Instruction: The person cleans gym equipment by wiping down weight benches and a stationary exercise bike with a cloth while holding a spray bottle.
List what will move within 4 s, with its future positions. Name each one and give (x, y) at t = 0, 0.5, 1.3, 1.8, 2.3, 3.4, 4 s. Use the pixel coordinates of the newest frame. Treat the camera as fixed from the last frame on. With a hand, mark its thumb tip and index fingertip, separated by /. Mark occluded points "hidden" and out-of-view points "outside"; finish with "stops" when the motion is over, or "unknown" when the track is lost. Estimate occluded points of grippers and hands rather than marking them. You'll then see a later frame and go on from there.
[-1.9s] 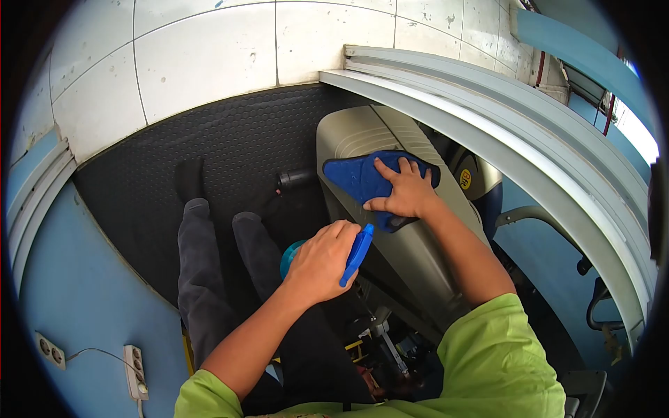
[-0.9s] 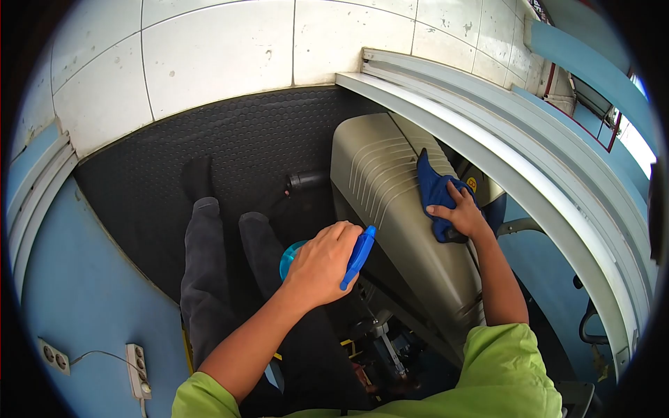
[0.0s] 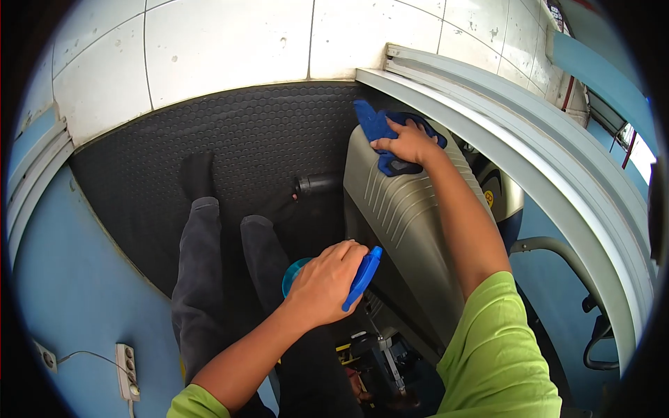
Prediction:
blue spray bottle: (338, 279) (330, 275) (300, 308) (272, 389) outside (271, 385) outside
blue cleaning cloth: (393, 136) (438, 137) (378, 184) (339, 348) (466, 368) (419, 292) (476, 385)
left hand: (357, 285)/(364, 249) (346, 283)/(353, 248) (316, 316)/(321, 280) (290, 396)/(296, 368) outside/(312, 411) (282, 390)/(292, 371) outside
right hand: (377, 149)/(390, 121) (433, 114)/(436, 96) (373, 220)/(371, 188) (353, 360)/(359, 336) (424, 388)/(474, 371) (406, 310)/(422, 289) (452, 392)/(486, 390)

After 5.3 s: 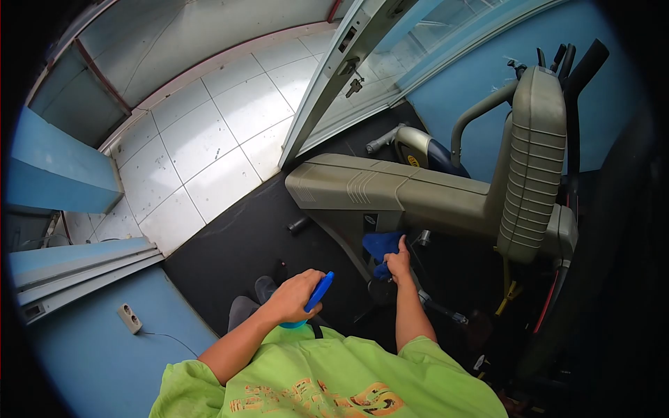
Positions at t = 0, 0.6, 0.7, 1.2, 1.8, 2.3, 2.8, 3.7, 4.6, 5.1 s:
blue spray bottle: (307, 300) (298, 348) (298, 357) (312, 372) (349, 404) (408, 402) (431, 415) (341, 323) (320, 267) (321, 277)
blue cleaning cloth: (380, 250) (463, 228) (486, 231) (395, 271) (385, 375) (426, 392) (440, 404) (425, 311) (380, 207) (376, 238)
left hand: (318, 306)/(323, 279) (309, 350)/(313, 325) (310, 359)/(313, 334) (324, 376)/(327, 352) (361, 405)/(374, 384) (410, 404)/(425, 385) (434, 413)/(449, 397) (353, 324)/(357, 302) (326, 270)/(328, 255) (326, 280)/(330, 265)
right hand: (389, 256)/(408, 236) (458, 238)/(494, 225) (473, 242)/(504, 223) (411, 273)/(411, 246) (385, 386)/(391, 362) (431, 394)/(434, 387) (425, 398)/(407, 381) (453, 314)/(433, 288) (362, 211)/(373, 209) (365, 232)/(376, 232)

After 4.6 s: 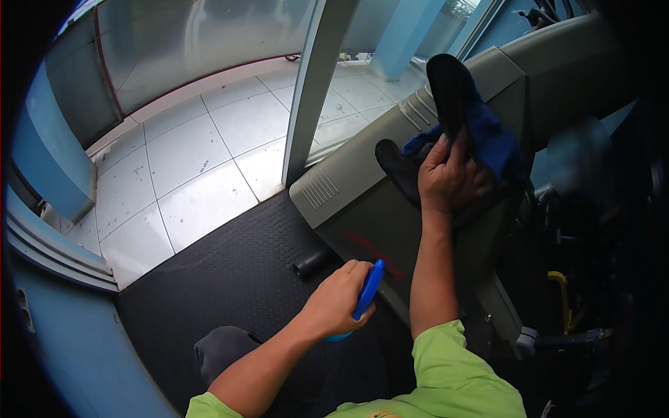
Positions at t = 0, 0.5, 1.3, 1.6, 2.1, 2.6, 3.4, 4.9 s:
blue spray bottle: (355, 302) (360, 326) (357, 314) (348, 314) (349, 311) (338, 313) (352, 337) (363, 368)
blue cleaning cloth: (465, 136) (459, 231) (444, 200) (365, 252) (389, 167) (334, 253) (417, 304) (439, 304)
left hand: (370, 308)/(373, 271) (371, 333)/(378, 295) (368, 326)/(372, 288) (358, 327)/(362, 288) (360, 323)/(364, 283) (348, 326)/(352, 289) (356, 348)/(364, 313) (366, 381)/(382, 343)
right hand: (433, 155)/(452, 151) (436, 226)/(458, 219) (422, 205)/(442, 196) (371, 265)/(372, 259) (368, 191)/(391, 178) (344, 268)/(342, 262) (403, 307)/(413, 307) (427, 311)/(431, 302)

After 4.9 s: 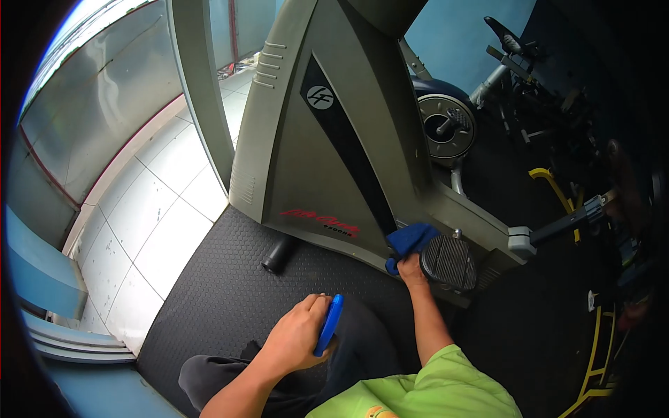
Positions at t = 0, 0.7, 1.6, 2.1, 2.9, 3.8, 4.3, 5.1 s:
blue spray bottle: (321, 330) (321, 336) (307, 330) (321, 330) (330, 324) (380, 315) (395, 309) (392, 323)
blue cleaning cloth: (411, 242) (447, 236) (466, 253) (460, 224) (471, 282) (444, 281) (468, 289) (372, 263)
black bike pedal with chrome crank: (448, 262) (479, 278) (483, 292) (461, 259) (483, 296) stops
left hand: (331, 343)/(329, 298) (332, 346)/(327, 304) (317, 341)/(313, 297) (330, 338)/(328, 295) (334, 332)/(337, 296) (385, 325)/(396, 295) (396, 318)/(409, 290) (392, 333)/(406, 307)
right hand: (401, 254)/(401, 244) (438, 232)/(435, 236) (469, 248)/(474, 244) (453, 235)/(470, 220) (454, 277)/(458, 276) (430, 263)/(427, 262) (464, 274)/(465, 277) (363, 254)/(365, 249)

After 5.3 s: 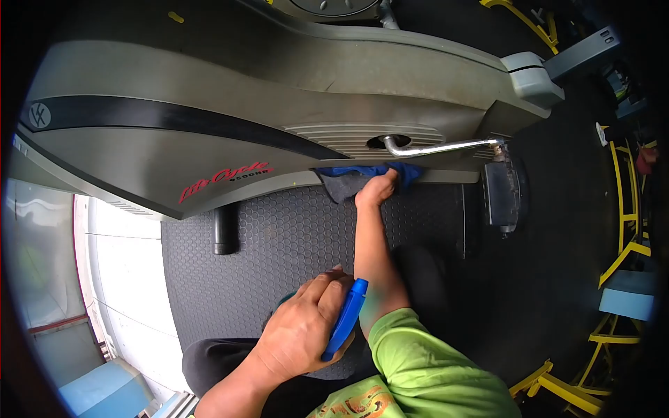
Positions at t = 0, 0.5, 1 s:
blue spray bottle: (334, 320) (349, 325) (369, 334)
blue cleaning cloth: (361, 179) (459, 174) (440, 174)
left hand: (345, 328)/(348, 279) (364, 331)/(367, 279) (379, 339)/(386, 291)
right hand: (377, 169)/(373, 164) (487, 147)/(483, 136) (457, 163)/(445, 153)

